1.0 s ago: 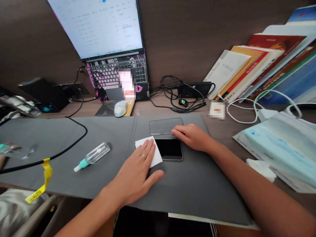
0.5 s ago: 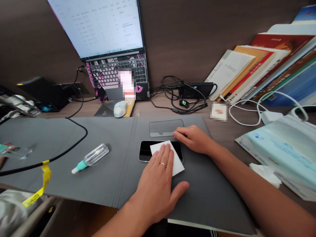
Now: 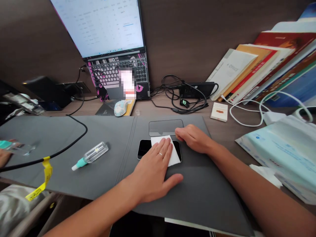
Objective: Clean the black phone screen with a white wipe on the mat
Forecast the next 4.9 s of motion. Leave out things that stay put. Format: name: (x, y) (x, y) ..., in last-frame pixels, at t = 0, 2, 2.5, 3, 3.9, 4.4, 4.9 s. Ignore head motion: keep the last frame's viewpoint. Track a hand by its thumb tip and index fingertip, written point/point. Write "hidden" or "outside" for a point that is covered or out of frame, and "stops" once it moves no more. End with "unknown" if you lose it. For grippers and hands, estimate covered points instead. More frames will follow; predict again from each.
white wipe: (166, 151) hidden hidden (144, 162) (144, 154) (153, 154) (162, 160)

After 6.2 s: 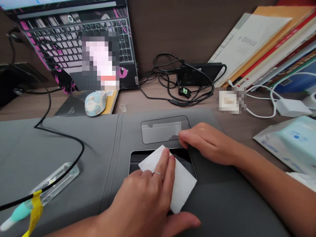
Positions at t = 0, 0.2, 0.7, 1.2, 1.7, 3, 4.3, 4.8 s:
white wipe: (168, 178) (172, 180) (178, 201) (176, 195) (174, 186) (163, 187) (145, 207) (122, 173)
clear glass screen protector: (165, 130) (165, 130) (165, 130) (165, 130) (165, 130) (165, 130) (165, 129) (167, 121)
left hand: (195, 215)/(171, 157) (187, 211)/(179, 162) (186, 229)/(183, 179) outside/(186, 178) outside/(187, 174) (186, 196)/(169, 165) (171, 174)/(164, 163) (153, 175)/(162, 153)
right hand: (179, 132)/(188, 150) (178, 133)/(188, 150) (178, 133)/(188, 150) (179, 133)/(188, 150) (179, 134)/(189, 149) (180, 133)/(190, 149) (176, 134)/(171, 111) (181, 129)/(179, 101)

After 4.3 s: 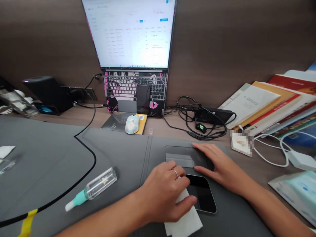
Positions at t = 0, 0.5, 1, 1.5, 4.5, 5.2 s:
white wipe: (182, 214) (161, 185) (133, 168) (133, 165) stops
clear glass screen protector: (186, 157) (191, 152) (195, 157) (195, 169) (181, 188) (187, 190)
left hand: (195, 197)/(188, 187) (179, 195)/(186, 178) (169, 171)/(169, 153) (192, 192)/(184, 153) (162, 199)/(165, 168) (160, 199)/(165, 171)
right hand: (196, 164)/(192, 144) (201, 161)/(201, 139) (207, 174)/(219, 143) (212, 211)/(232, 152) unknown

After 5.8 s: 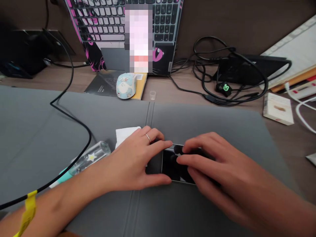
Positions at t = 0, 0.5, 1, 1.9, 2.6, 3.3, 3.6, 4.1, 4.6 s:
white wipe: (128, 138) (128, 138) (128, 138) (128, 138) (128, 138) (128, 138) (128, 138) (128, 138) (133, 153)
clear glass screen protector: (187, 164) (184, 163) (186, 163) (190, 164) (197, 168) (198, 168) (199, 169) stops
left hand: (172, 179)/(174, 144) (171, 179)/(172, 145) (171, 177)/(173, 146) (170, 177)/(174, 146) (169, 176)/(172, 149) (168, 177)/(172, 149) (168, 177)/(171, 148) (161, 154)/(166, 136) (143, 138)/(140, 144)
right hand: (196, 169)/(181, 168) (186, 176)/(168, 160) (187, 174)/(170, 160) (200, 170)/(185, 166) (217, 173)/(214, 181) (227, 169)/(240, 184) (236, 167)/(260, 186) (257, 158)/(255, 175) (244, 140)/(236, 151)

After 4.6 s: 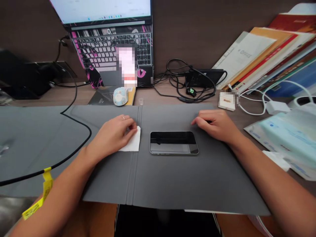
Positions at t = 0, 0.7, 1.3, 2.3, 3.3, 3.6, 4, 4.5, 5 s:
white wipe: (129, 140) (155, 141) (183, 146) (179, 142) (168, 152) (184, 149) (162, 140) (170, 142) (176, 144)
left hand: (135, 128)/(134, 133) (162, 159)/(169, 137) (182, 166)/(198, 141) (181, 161)/(191, 134) (169, 170)/(182, 151) (181, 152)/(192, 153) (165, 136)/(167, 138) (177, 141)/(172, 145) (181, 144)/(177, 147)
right hand: (194, 119)/(194, 127) (190, 118)/(190, 127) (190, 119)/(191, 129) (191, 127)/(195, 129) (191, 122)/(202, 126) (190, 123)/(201, 127) (190, 122)/(201, 126) (188, 122)/(200, 126) (188, 123)/(198, 128)

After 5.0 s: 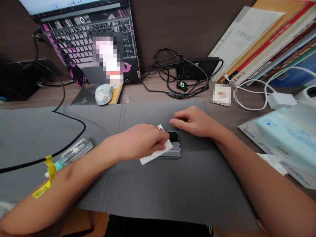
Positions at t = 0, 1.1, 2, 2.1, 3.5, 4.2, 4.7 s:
white wipe: (156, 145) (134, 140) (150, 142) (157, 142) (162, 147) (164, 148) (162, 136)
left hand: (162, 145)/(156, 149) (143, 134)/(139, 137) (155, 133)/(152, 138) (163, 133)/(160, 136) (169, 146)/(163, 151) (171, 146)/(166, 151) (169, 132)/(167, 135)
right hand: (169, 122)/(182, 127) (167, 127)/(177, 130) (176, 160)/(175, 135) (174, 160)/(175, 136) (174, 160)/(180, 133) stops

